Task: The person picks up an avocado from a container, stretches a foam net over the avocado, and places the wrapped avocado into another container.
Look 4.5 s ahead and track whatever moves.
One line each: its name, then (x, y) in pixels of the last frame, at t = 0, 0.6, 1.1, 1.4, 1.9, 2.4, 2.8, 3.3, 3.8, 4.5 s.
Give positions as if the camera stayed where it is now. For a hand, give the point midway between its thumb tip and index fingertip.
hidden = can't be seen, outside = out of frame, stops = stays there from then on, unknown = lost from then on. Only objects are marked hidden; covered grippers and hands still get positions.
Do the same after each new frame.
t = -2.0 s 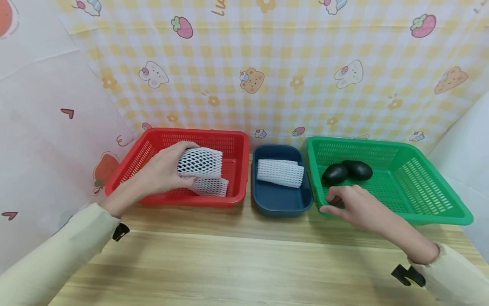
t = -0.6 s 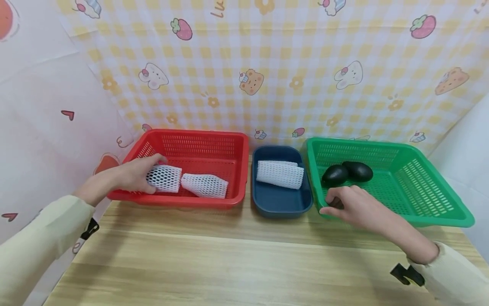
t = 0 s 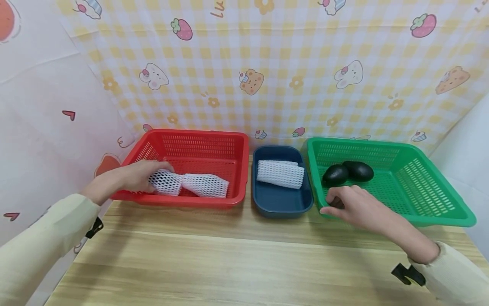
left hand: (162, 185) (171, 179) (222, 178) (256, 193) (270, 215) stops
right hand: (323, 212) (323, 212) (323, 212) (323, 212) (323, 212) (323, 212) (322, 212) (339, 199) (352, 182) (352, 178)

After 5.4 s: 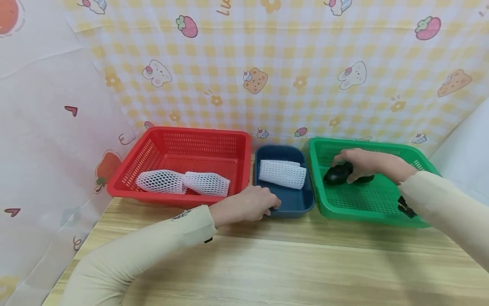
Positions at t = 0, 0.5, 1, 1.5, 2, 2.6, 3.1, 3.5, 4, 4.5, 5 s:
dark green avocado: (336, 175) (335, 175) (335, 174) (336, 172) (340, 164) (331, 163) (315, 171) (309, 179) (302, 197) (297, 222) (296, 239)
right hand: (339, 177) (332, 176) (333, 179) (334, 176) (338, 167) (326, 165) (309, 174) (304, 181) (297, 199) (293, 226) (294, 243)

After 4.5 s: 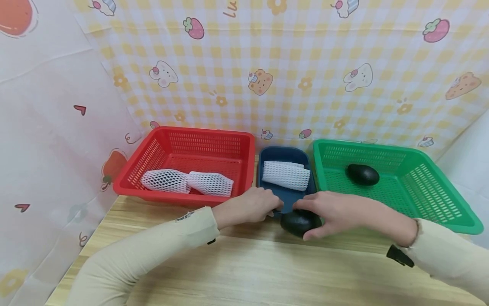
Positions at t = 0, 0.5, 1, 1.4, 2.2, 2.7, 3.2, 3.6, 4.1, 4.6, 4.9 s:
dark green avocado: (300, 224) (298, 241) stops
white foam net sleeve: (286, 176) (286, 176) (286, 176) (286, 176) (286, 176) (286, 176) (292, 181) stops
left hand: (275, 215) (275, 215) (275, 216) (276, 218) (294, 196) (303, 180) (305, 173) stops
right hand: (296, 227) (297, 245) stops

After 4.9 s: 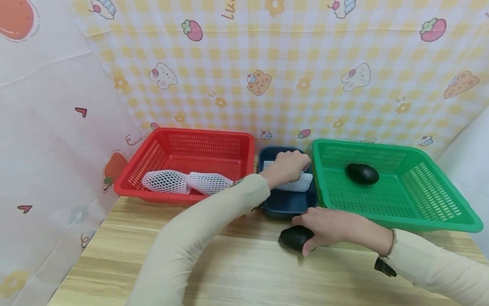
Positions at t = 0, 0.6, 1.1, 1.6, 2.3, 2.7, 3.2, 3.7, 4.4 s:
white foam net sleeve: (293, 184) (295, 181) (294, 178) (290, 183) (284, 198) (279, 198) (279, 198) (279, 195) (280, 191)
left hand: (301, 173) (304, 167) (303, 162) (301, 167) (294, 178) (288, 182) (287, 182) (287, 180) (288, 176)
right hand: (296, 245) (296, 246) (296, 246) (296, 246) (296, 246) (296, 245) (298, 244) (300, 236) (301, 208)

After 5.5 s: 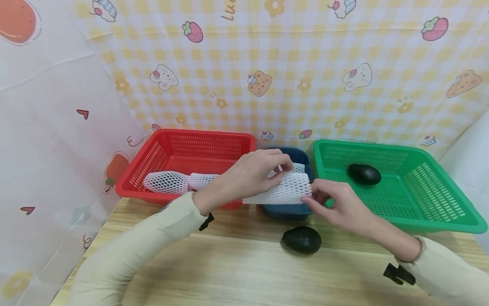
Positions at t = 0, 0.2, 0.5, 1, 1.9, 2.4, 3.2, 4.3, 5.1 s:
dark green avocado: (302, 240) (302, 240) (302, 240) (302, 240) (302, 240) (302, 240) (301, 240) (303, 235) (323, 198)
white foam net sleeve: (281, 190) (284, 185) (293, 180) (286, 179) (274, 193) (274, 179) (278, 187) (272, 185) (267, 181)
left hand: (287, 175) (282, 174) (267, 177) (254, 173) (249, 175) (247, 172) (251, 176) (246, 174) (240, 171)
right hand: (303, 203) (309, 197) (324, 188) (317, 195) (303, 223) (303, 205) (300, 244) (301, 239) (319, 202)

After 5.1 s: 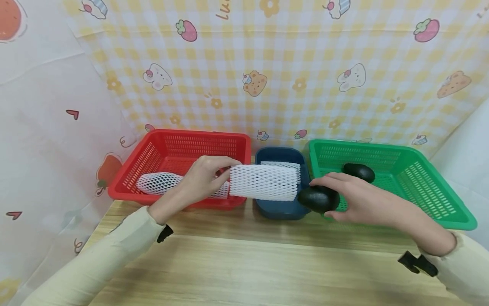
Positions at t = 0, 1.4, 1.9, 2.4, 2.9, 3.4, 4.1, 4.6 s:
dark green avocado: (319, 198) (309, 186) (310, 190) (303, 191) (300, 194) (297, 187) (292, 188) (288, 189)
white foam net sleeve: (264, 182) (272, 185) (275, 189) (281, 192) (281, 192) (277, 186) stops
left hand: (236, 172) (245, 177) (251, 180) (288, 194) (287, 192) (282, 188) (284, 190) (286, 192)
right hand: (315, 202) (304, 186) (303, 191) (295, 190) (297, 193) (305, 189) (299, 187) (296, 191)

